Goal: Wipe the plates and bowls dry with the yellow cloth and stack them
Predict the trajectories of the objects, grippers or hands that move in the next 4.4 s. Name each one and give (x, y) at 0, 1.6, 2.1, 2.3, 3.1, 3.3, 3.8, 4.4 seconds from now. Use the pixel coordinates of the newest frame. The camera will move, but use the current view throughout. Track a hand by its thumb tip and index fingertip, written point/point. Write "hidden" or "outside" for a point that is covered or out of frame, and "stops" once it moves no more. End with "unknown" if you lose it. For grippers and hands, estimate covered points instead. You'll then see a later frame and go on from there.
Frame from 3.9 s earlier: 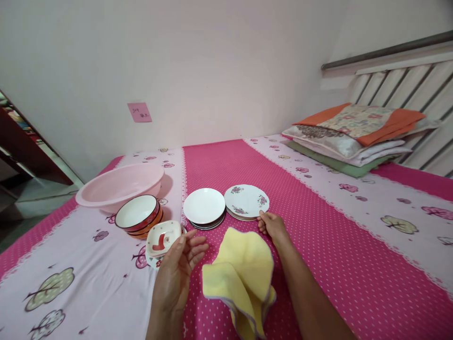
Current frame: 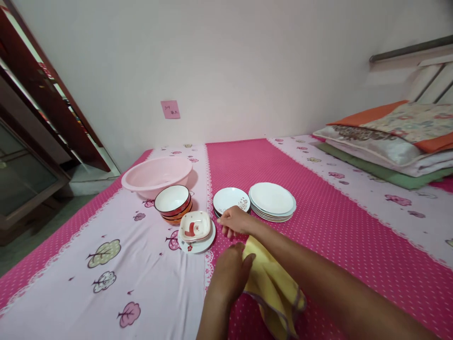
small plate with red flowers: (197, 242) (194, 235) (198, 233) (197, 233) (206, 241) stops
left hand: (252, 255)/(251, 253) (258, 257)/(252, 244) (187, 225)/(191, 230) (187, 224)/(191, 229) (186, 228)/(189, 235) (186, 229)/(189, 235) (190, 234)/(185, 233) (187, 240)/(183, 244)
right hand: (216, 221)/(222, 228) (204, 233)/(205, 230) (207, 232)/(210, 236) (205, 234)/(211, 236) (213, 240)/(224, 245) (222, 238)/(227, 239) (265, 243)/(265, 238) (260, 255)/(258, 251)

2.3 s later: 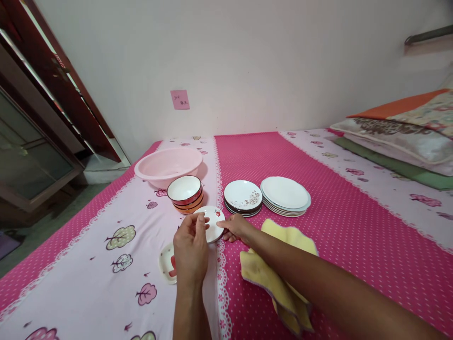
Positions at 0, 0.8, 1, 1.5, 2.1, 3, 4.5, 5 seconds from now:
small plate with red flowers: (209, 223) (218, 230) (218, 229) (218, 229) (218, 229) (218, 226) (253, 241) (255, 243)
yellow cloth: (279, 274) (279, 274) (279, 274) (279, 274) (286, 271) (285, 271) (272, 230) (282, 228)
left hand: (203, 212)/(205, 218) (200, 217)/(202, 224) (200, 218)/(202, 224) (202, 223)/(197, 222) (198, 229)/(195, 232) (203, 220)/(199, 220) (241, 217)/(264, 210) (255, 221)/(264, 212)
right hand: (216, 224)/(222, 227) (225, 230)/(235, 236) (234, 229)/(239, 230) (279, 236)/(279, 231) (274, 247)/(271, 243) (275, 246)/(273, 245) (262, 229)/(261, 212) (265, 235)/(261, 213)

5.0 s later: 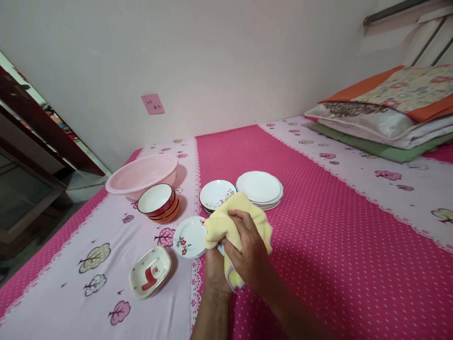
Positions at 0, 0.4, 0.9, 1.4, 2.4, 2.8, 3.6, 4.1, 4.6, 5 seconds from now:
small plate with red flowers: (223, 246) (217, 227) (224, 234) (223, 234) (224, 238) (227, 231) (223, 229) (227, 233) (228, 227) (234, 224)
yellow cloth: (238, 230) (238, 251) (267, 222) (251, 251) (248, 269) (245, 262) hidden hidden hidden (257, 253)
left hand: (221, 224)/(231, 213) (201, 220)/(223, 222) (218, 231)/(217, 220) (240, 237)/(240, 229) (223, 226)/(225, 238) (221, 224)/(223, 224) (210, 222)/(216, 230) (208, 223)/(211, 243) (206, 222)/(211, 239) (226, 226)/(226, 239)
right hand: (228, 238)/(223, 216) (230, 270)/(228, 271) (277, 214)/(273, 211) (251, 227)/(245, 219) (237, 248)/(229, 241) (239, 240)/(231, 235) unknown

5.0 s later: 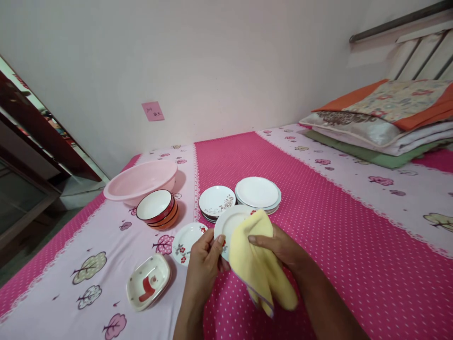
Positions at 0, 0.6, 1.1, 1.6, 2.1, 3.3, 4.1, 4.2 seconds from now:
small plate with red flowers: (235, 230) (230, 225) (235, 226) (236, 228) (241, 229) (250, 243) (230, 229) (227, 229)
yellow cloth: (258, 260) (247, 261) (256, 239) (256, 287) (268, 239) (274, 255) (247, 244) (250, 245)
left hand: (227, 233)/(227, 246) (217, 229)/(218, 229) (227, 229)/(227, 236) (224, 231)/(223, 236) (227, 230)/(228, 235) (238, 237)/(235, 247) (219, 231)/(216, 234) (215, 231)/(213, 233)
right hand: (249, 238)/(241, 227) (239, 238)/(231, 227) (259, 213)/(261, 213) (241, 252)/(244, 254) (265, 212)/(266, 206) (263, 223)/(259, 219) (250, 265)/(236, 262) (254, 265)/(242, 263)

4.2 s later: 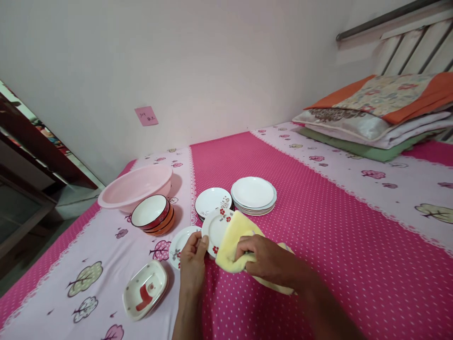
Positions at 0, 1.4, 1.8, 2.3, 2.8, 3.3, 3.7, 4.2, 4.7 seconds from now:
small plate with red flowers: (221, 232) (209, 213) (213, 200) stops
small plate with red flowers: (186, 246) (186, 246) (186, 246) (186, 246) (186, 246) (186, 246) (186, 246) (186, 245) (210, 237)
yellow cloth: (246, 246) (260, 245) (257, 245) (257, 246) (258, 246) (260, 247) stops
left hand: (210, 234)/(209, 237) (199, 214)/(193, 222) (199, 201)/(199, 203) (198, 200)/(197, 202) unknown
right hand: (251, 267)/(238, 266) (247, 249)/(246, 248) stops

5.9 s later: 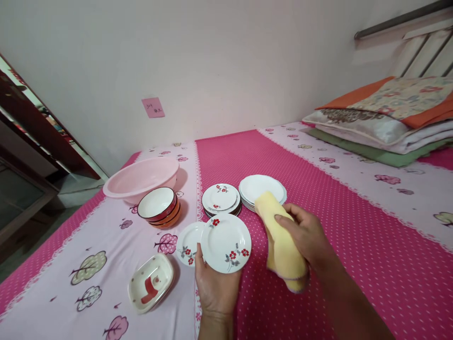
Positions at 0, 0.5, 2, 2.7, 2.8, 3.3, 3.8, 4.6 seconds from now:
small plate with red flowers: (226, 243) (222, 246) (233, 254) (226, 250) (227, 250) (241, 258) (246, 277) (228, 252)
yellow cloth: (282, 242) (234, 250) (242, 243) (267, 245) (276, 238) (274, 236) (263, 278) (253, 271)
left hand: (202, 242)/(209, 226) (206, 242)/(221, 224) (222, 239)/(237, 229) (204, 235)/(218, 224) (202, 236)/(216, 225) (218, 235)/(234, 229) (239, 243)/(252, 240) (212, 235)/(218, 232)
right hand: (276, 215)/(274, 216) (232, 261)/(226, 227) (243, 243)/(231, 238) (272, 241)/(266, 245) (278, 228)/(270, 227) (276, 224)/(266, 218) (244, 258)/(243, 247) (238, 241)/(232, 228)

